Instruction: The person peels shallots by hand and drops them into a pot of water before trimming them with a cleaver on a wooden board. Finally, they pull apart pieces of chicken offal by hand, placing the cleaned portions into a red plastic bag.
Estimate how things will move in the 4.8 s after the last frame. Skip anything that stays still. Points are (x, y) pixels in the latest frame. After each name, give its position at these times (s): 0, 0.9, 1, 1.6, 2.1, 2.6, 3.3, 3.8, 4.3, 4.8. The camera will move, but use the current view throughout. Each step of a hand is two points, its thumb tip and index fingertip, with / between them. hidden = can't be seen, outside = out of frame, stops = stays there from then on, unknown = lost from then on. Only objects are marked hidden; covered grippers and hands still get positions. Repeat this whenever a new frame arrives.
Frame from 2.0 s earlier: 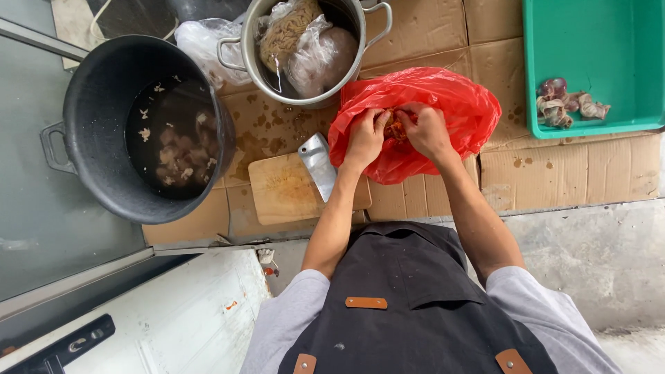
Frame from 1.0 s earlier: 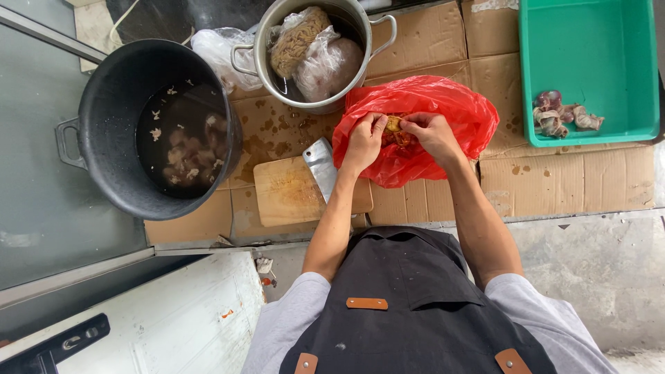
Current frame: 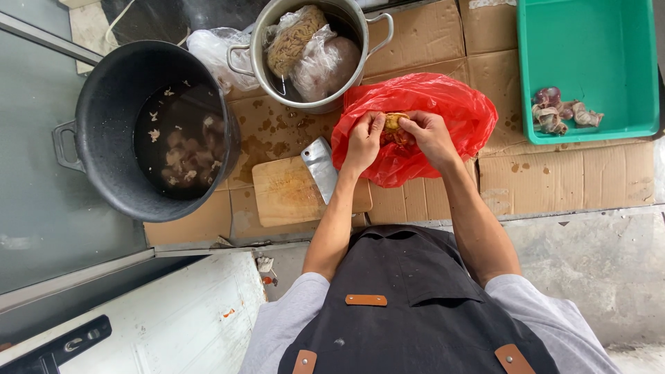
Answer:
left hand: (383, 115)/(387, 117) (388, 117)/(394, 115) (385, 114)/(390, 112) (386, 118)/(389, 109) (395, 126)/(392, 118) (392, 119)/(390, 111) (393, 124)/(390, 121) stops

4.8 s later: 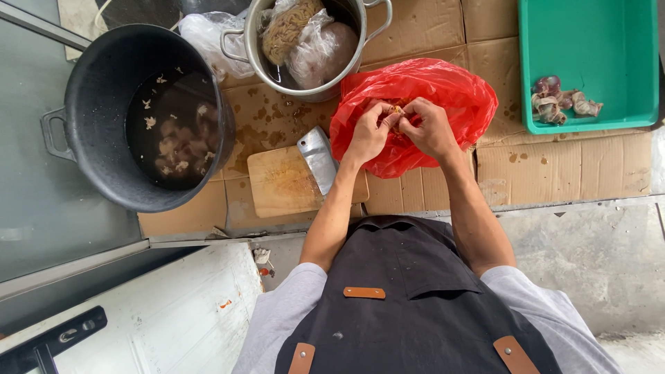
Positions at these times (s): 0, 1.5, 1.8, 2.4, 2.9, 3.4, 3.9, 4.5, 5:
right hand: (402, 120)/(405, 114) (403, 123)/(411, 116) (399, 118)/(406, 118) (396, 122)/(405, 117) (400, 123)/(406, 125) (400, 125)/(406, 125) (401, 124)/(405, 127) (393, 119)/(396, 124) (391, 124)/(396, 129)

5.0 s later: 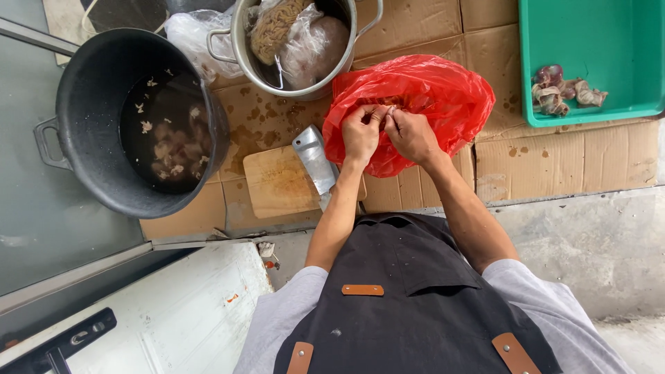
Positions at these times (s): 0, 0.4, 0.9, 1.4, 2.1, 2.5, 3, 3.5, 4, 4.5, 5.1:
chicken gizzard: (391, 112) (391, 113) (392, 115) (394, 115) (382, 117) (387, 116) (403, 110) (395, 116) (402, 124) (407, 115) (385, 111)
left hand: (384, 107)/(383, 107) (384, 107)/(385, 108) (381, 100)/(382, 105) (390, 107)/(391, 103) (378, 101)/(377, 101) (370, 95)/(368, 96) (396, 105)/(395, 103) (383, 103)/(375, 100) (361, 103)/(360, 102) (402, 123)/(406, 100) (392, 111)/(387, 106)
right hand: (388, 117)/(393, 122) (390, 120)/(395, 124) (396, 121)/(402, 129) (399, 118)/(403, 111) (383, 119)/(385, 124) (393, 122)/(396, 128) (409, 119)/(412, 117) (396, 117)/(399, 119) (404, 120)/(406, 124) (408, 113)/(407, 115) (409, 113)/(412, 102)

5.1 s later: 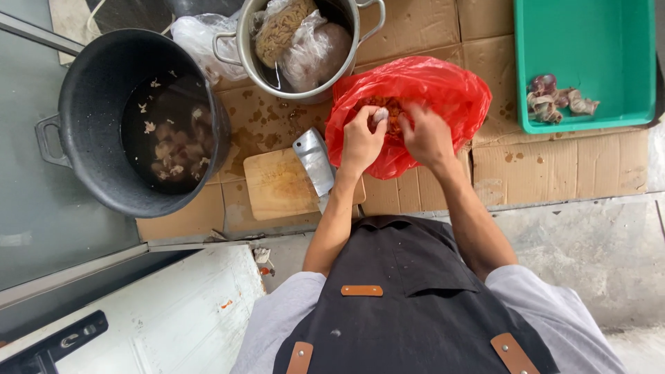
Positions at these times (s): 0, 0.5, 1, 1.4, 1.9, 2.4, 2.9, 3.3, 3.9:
chicken gizzard: (379, 116) (383, 119) (375, 120) (296, 108) (145, 69) (168, 83) (183, 89) (181, 88) (175, 89)
left hand: (386, 117)/(381, 111) (391, 115)/(386, 108) (375, 121)/(377, 115) (282, 110)/(289, 101) (139, 71)/(142, 62) (161, 80)/(163, 78) (181, 91)/(180, 85) (177, 87)/(180, 79) (164, 82)/(168, 79)
right hand: (402, 119)/(405, 109) (413, 114)/(419, 91) (391, 128)/(391, 109) (301, 115)/(302, 99) (147, 69)/(160, 59) (165, 81)/(172, 74) (191, 97)/(185, 77) (184, 97)/(180, 74) (175, 82)/(178, 83)

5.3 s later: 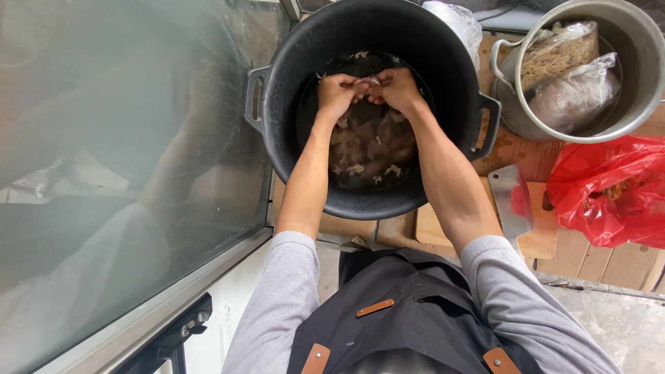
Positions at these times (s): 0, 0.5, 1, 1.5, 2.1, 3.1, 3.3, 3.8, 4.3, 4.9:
left hand: (367, 85)/(363, 81) (362, 85)/(361, 81) (361, 91)/(363, 91) (362, 84)/(363, 62) (367, 91)/(367, 84) (365, 79)/(362, 77) (371, 87)/(371, 85) (362, 81)/(366, 79) (364, 86)/(366, 82) (363, 81)/(364, 76)
right hand: (368, 87)/(369, 84) (378, 73)/(370, 78) (377, 62)/(377, 75) (372, 79)/(374, 66) (368, 85)/(371, 77) (373, 84)/(370, 85) (368, 95)/(373, 93) (367, 86)/(376, 96) (371, 84)/(374, 93) (368, 78)/(368, 88)

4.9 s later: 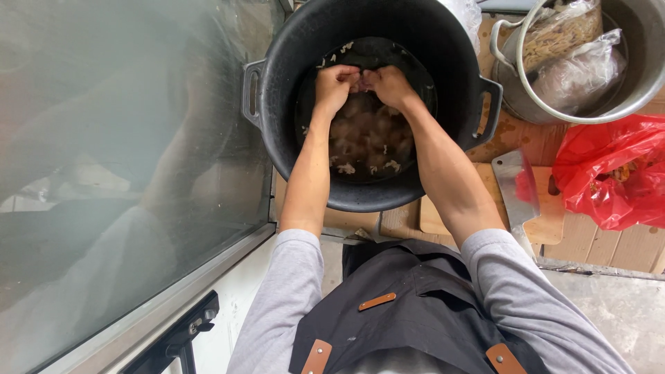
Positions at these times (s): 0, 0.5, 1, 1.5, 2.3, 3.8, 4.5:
chicken gizzard: (363, 81) (369, 86) (365, 84) (368, 82) (367, 81) (372, 76) (376, 75)
right hand: (364, 70)/(365, 79) (369, 64)/(369, 82) (368, 76)/(370, 86) (368, 67)/(366, 80) (370, 64)/(371, 80) (380, 60)/(370, 70) (375, 59)/(369, 68)

